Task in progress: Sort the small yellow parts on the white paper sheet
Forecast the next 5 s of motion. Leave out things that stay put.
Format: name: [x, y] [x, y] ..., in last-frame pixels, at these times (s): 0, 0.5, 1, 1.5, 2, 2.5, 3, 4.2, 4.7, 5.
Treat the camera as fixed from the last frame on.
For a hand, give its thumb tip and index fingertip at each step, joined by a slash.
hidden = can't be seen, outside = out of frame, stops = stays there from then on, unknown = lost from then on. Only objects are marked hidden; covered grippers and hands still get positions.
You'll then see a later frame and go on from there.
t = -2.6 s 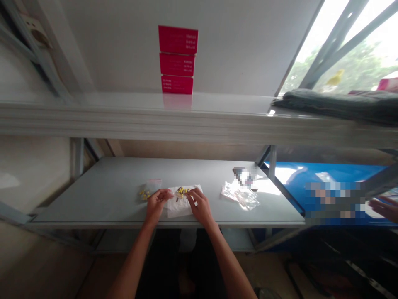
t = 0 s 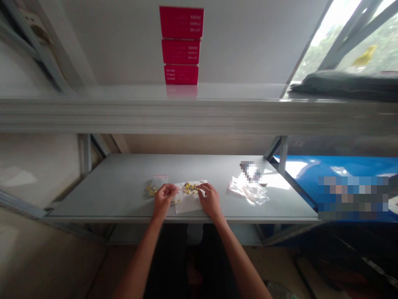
small clear zip bag: [176, 198] [178, 199] [179, 201] [178, 201] [179, 202] [179, 202] [178, 200] [189, 202] stops
left hand: [178, 189]/[175, 188] [180, 190]/[180, 191] [184, 193]/[185, 195] [182, 191]/[182, 194] [182, 192]/[183, 196] [181, 190]/[182, 192] [180, 190]/[181, 192] [183, 194]/[183, 196] [179, 192]/[182, 197] [184, 198]/[186, 195]
right hand: [199, 189]/[195, 187] [197, 192]/[194, 193] [194, 192]/[192, 193] [199, 189]/[194, 187] [198, 190]/[195, 191] [198, 190]/[192, 187] [194, 193]/[190, 194] [197, 190]/[195, 194] [194, 195]/[194, 197] [206, 190]/[206, 190]

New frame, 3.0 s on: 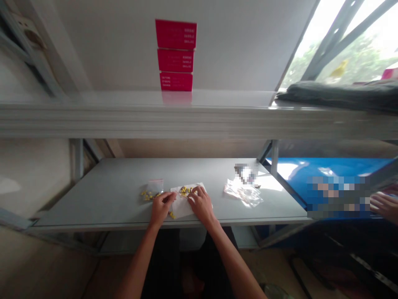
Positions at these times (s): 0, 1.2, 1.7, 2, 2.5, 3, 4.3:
small clear zip bag: [174, 205] [185, 207] [184, 208] [184, 208] [184, 206] [185, 218] [185, 215]
left hand: [176, 195]/[177, 197] [179, 199]/[178, 201] [175, 197]/[178, 203] [180, 203]/[181, 200] [179, 199]/[181, 203] [182, 204]/[183, 209] [183, 202]/[183, 205]
right hand: [190, 198]/[186, 199] [193, 195]/[191, 198] [190, 199]/[190, 202] [202, 194]/[202, 194] [191, 197]/[191, 199] [189, 203]/[188, 205] [187, 202]/[188, 206]

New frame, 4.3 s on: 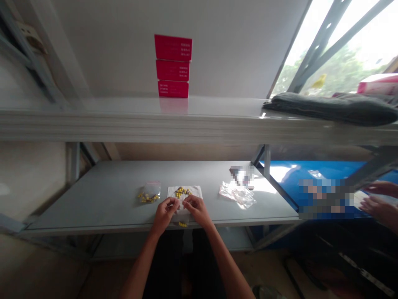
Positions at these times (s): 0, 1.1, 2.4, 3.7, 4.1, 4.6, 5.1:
small clear zip bag: [181, 215] [182, 215] [182, 216] [152, 196] stops
small clear zip bag: hidden hidden hidden hidden hidden [224, 194] [185, 203]
left hand: [180, 202]/[180, 205] [180, 203]/[180, 207] [180, 204]/[181, 208] [159, 194]/[161, 190] [158, 194]/[160, 188] [156, 194]/[159, 191] [177, 199]/[178, 206]
right hand: [184, 202]/[185, 207] [184, 202]/[186, 207] [187, 199]/[187, 208] [192, 195]/[187, 207] [219, 191]/[222, 179] [220, 189]/[217, 185] [194, 195]/[190, 193]

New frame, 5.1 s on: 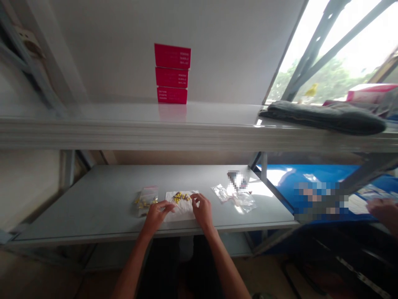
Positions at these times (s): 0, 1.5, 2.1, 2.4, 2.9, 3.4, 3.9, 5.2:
small clear zip bag: [183, 208] [170, 212] stops
left hand: [175, 205]/[176, 212] [170, 207]/[170, 198] [169, 205]/[171, 203] [171, 206]/[172, 201] [172, 206]/[173, 201] [169, 204]/[169, 200] stops
right hand: [192, 200]/[188, 199] [175, 209]/[170, 213] [193, 199]/[190, 198] [189, 197]/[188, 196] [180, 204]/[178, 206] [192, 199]/[189, 198] [190, 198]/[187, 199] [186, 205]/[183, 207]

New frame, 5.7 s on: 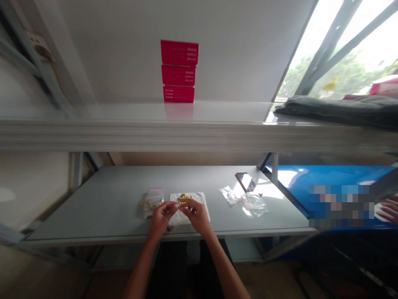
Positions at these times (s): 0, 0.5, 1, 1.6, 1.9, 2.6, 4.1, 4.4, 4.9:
left hand: [177, 207]/[177, 204] [174, 205]/[173, 202] [176, 206]/[176, 203] [172, 204]/[172, 200] [174, 205]/[173, 201] [170, 203]/[170, 200] [171, 204]/[171, 203] stops
right hand: [180, 208]/[178, 207] [195, 201]/[192, 202] [180, 209]/[177, 211] [190, 204]/[186, 202] [189, 203]/[185, 205] [186, 202]/[182, 201] [183, 206]/[178, 204] [183, 201]/[180, 203] [182, 206]/[178, 206]

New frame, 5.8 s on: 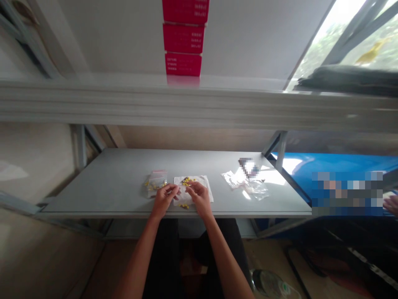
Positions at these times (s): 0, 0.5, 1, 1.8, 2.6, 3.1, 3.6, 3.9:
small clear zip bag: [183, 198] [180, 203] [179, 202] [178, 201] [180, 202] [180, 202] [160, 189] [156, 188]
left hand: [179, 187]/[180, 189] [179, 190]/[179, 192] [180, 190]/[180, 192] [179, 189]/[178, 190] [180, 190]/[181, 192] [180, 191]/[182, 193] [161, 177]/[163, 176] [150, 173]/[147, 166]
right hand: [187, 187]/[185, 184] [183, 190]/[182, 194] stops

